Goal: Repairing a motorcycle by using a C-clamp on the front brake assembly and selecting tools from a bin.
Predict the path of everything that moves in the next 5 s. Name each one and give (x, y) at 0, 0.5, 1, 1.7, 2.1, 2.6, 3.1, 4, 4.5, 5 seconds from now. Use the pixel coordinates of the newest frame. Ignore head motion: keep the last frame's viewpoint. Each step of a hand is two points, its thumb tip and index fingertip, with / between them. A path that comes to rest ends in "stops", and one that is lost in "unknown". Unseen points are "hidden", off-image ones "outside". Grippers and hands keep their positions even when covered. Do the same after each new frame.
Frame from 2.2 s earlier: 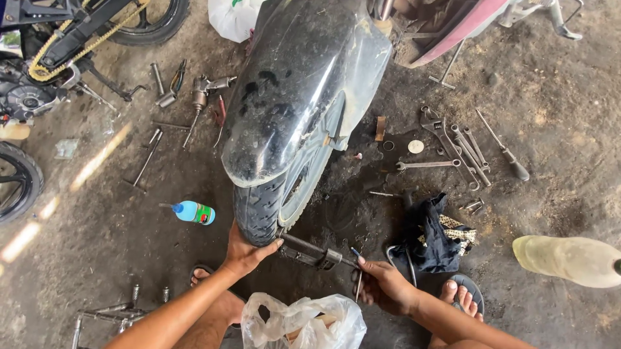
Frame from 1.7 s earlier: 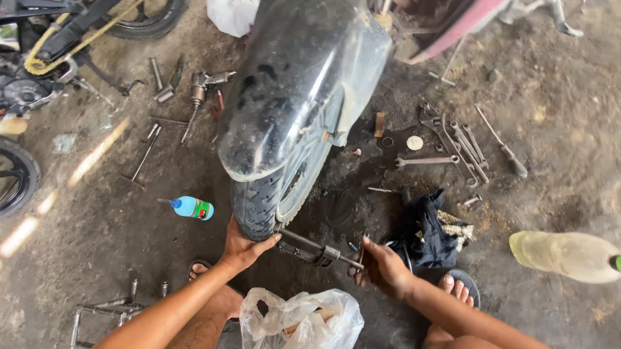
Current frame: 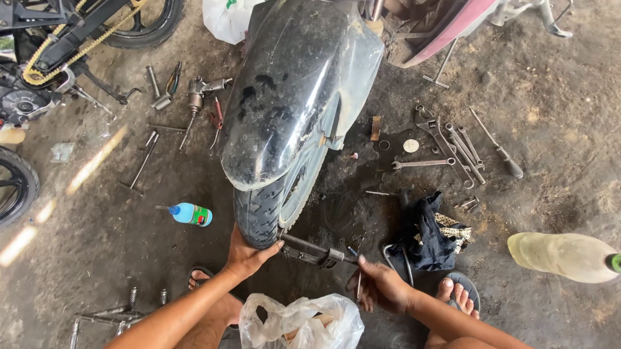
large metal C-clamp: (312, 255) (311, 254) (312, 255) (310, 258) (311, 256) (308, 258) (309, 259) (303, 262) (301, 264) (297, 265)
left hand: (278, 245)/(261, 213) (277, 245)/(258, 212) (277, 244)/(261, 212) (276, 244)/(259, 213) (277, 243)/(259, 211) (276, 243)/(259, 212) (276, 242)/(258, 212) (271, 240)/(254, 207) (267, 238)/(250, 201) (262, 234)/(248, 203)
right hand: (360, 261)/(351, 287) (364, 249)/(360, 262) (358, 258)/(355, 278) (367, 260)/(367, 245) (358, 260)/(346, 272) (363, 253)/(355, 270) (362, 276)/(362, 252) (355, 260)/(348, 275) (345, 282)/(353, 266) (354, 274)/(346, 257)

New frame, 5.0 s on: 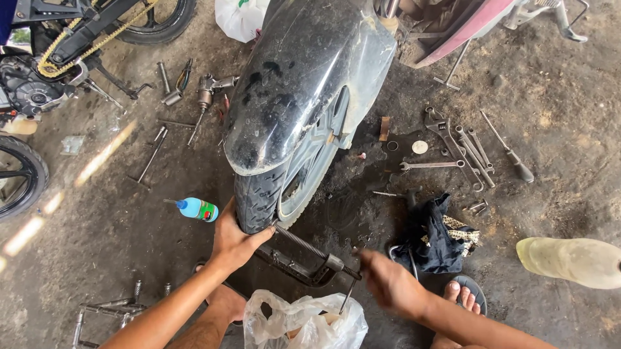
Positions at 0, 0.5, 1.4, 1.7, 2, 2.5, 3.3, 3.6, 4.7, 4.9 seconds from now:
large metal C-clamp: (303, 262) (294, 266) (297, 267) (303, 267) (298, 264) (301, 259) (295, 234) stops
left hand: (270, 229)/(257, 197) (265, 223)/(252, 197) (270, 223)/(251, 198) (281, 223)/(257, 199) (260, 215)/(255, 194) (241, 207)/(248, 196) (222, 168)/(232, 171) (220, 159)/(230, 161) stops
right hand: (360, 274)/(352, 256) (359, 264)/(345, 260) (370, 264)/(356, 260) (373, 286)/(366, 263) (384, 274)/(376, 263) (398, 245)/(384, 262) (390, 244)/(385, 219) (371, 243)/(366, 264) (397, 236)/(395, 218) (379, 242)/(389, 224)

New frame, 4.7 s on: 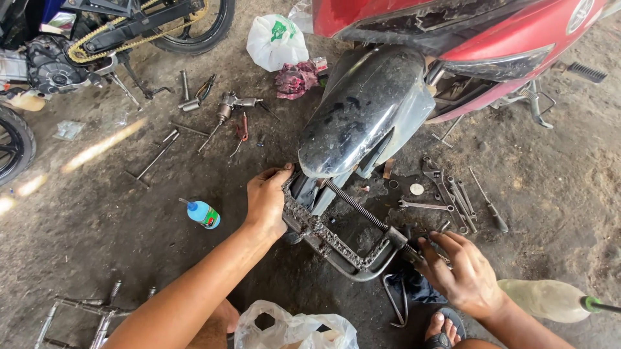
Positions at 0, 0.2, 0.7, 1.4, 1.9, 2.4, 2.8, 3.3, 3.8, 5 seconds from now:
large metal C-clamp: (340, 238) (341, 239) (341, 239) (341, 241) (345, 240) (346, 239) (346, 241) (352, 242) (349, 243) (357, 244)
left hand: (287, 169)/(293, 171) (288, 171)/(293, 175) (288, 172)/(293, 174) (287, 174)/(292, 178) (290, 172)/(296, 176) (293, 171)/(297, 179) (293, 172)/(297, 178) (297, 178)/(301, 185) stops
right hand: (425, 256)/(430, 239) (411, 259)/(420, 245) (409, 270)/(418, 253) (427, 255)/(438, 233) (432, 255)/(426, 244) (419, 257)/(422, 253) (447, 250)/(452, 231) (432, 245)/(419, 262) (414, 268)/(428, 252) (433, 251)/(428, 258)

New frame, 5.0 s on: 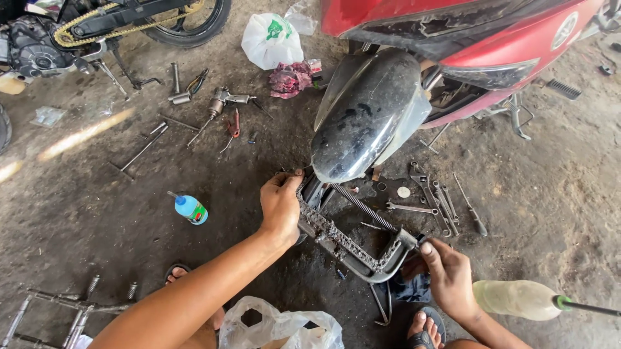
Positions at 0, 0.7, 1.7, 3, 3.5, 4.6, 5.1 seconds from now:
large metal C-clamp: (351, 239) (340, 245) (337, 249) (328, 259) stops
motorcycle front wheel with black tire: (321, 191) (321, 191) (321, 191) (321, 191) (319, 195) (303, 187) (305, 184)
left hand: (297, 175)/(303, 181) (291, 180)/(295, 185) (287, 191)/(293, 190) (308, 215)/(298, 180) (304, 218)/(304, 189) (300, 215)/(304, 200) (306, 210)/(306, 195)
right hand: (423, 248)/(418, 255) (402, 272)/(414, 259) (420, 249)/(402, 266) (408, 263)/(392, 278) (386, 302)/(388, 301) (364, 205)/(364, 203) (363, 207)/(350, 197)

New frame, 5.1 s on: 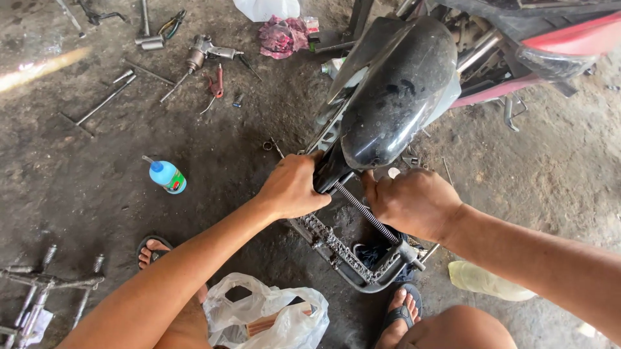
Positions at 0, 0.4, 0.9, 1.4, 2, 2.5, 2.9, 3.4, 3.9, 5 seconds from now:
large metal C-clamp: (345, 244) (340, 245) (344, 243) (330, 239) (327, 236) (328, 234) (322, 233) (335, 235) (361, 227) (355, 228)
motorcycle front wheel with black tire: (333, 165) (329, 166) (329, 166) (322, 165) (321, 165) (318, 166) (314, 167) (323, 176) (328, 186) (298, 190)
metal tire lever: (361, 174) (357, 176) (357, 176) (352, 170) (410, 191) hidden hidden hidden hidden hidden
left hand: (323, 192)/(322, 175) (317, 192)/(316, 175) (323, 189)/(318, 171) (313, 186)/(312, 176) (308, 189)/(319, 169) (310, 190)/(317, 171) (305, 191)/(310, 176) (325, 182)/(323, 172) (331, 177)/(324, 169) (312, 209)/(304, 197)
right hand: (387, 194)/(375, 182) (377, 187)/(365, 178) (381, 187)/(368, 177) (365, 185)/(356, 177) (426, 205)/(424, 194) (381, 265)/(386, 262) (366, 278)/(366, 273) (407, 224)/(391, 217) (424, 240)/(424, 216) (407, 231)/(401, 218)

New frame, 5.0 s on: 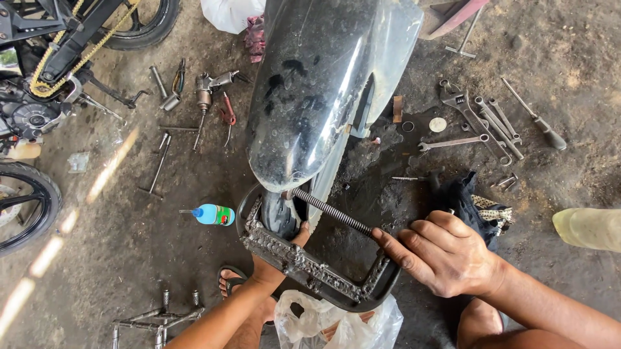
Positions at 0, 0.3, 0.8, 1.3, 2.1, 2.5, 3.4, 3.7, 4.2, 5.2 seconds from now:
large metal C-clamp: (320, 260) (320, 258) (326, 247) (324, 225) (319, 273) (316, 272) (317, 274) (320, 271) (311, 273) (314, 271)
motorcycle front wheel with black tire: (294, 207) (292, 209) (291, 210) (300, 191) stops
left hand: (306, 228)/(296, 216) (302, 229)/(294, 217) (286, 223)/(283, 203) (236, 216)/(239, 203) (252, 208)/(263, 229) (254, 210)/(265, 230) (255, 208)/(267, 224) (257, 211)/(268, 225) (251, 209)/(264, 224) (257, 209)/(264, 206)
right hand: (396, 241)/(380, 229) (393, 243)/(385, 234) (404, 226)/(393, 216) (413, 225)/(396, 187) (330, 250)/(329, 247) (368, 260)/(374, 280) (373, 320)/(370, 275) (390, 284)/(376, 247) (383, 315)/(358, 269) (381, 291)/(392, 322)

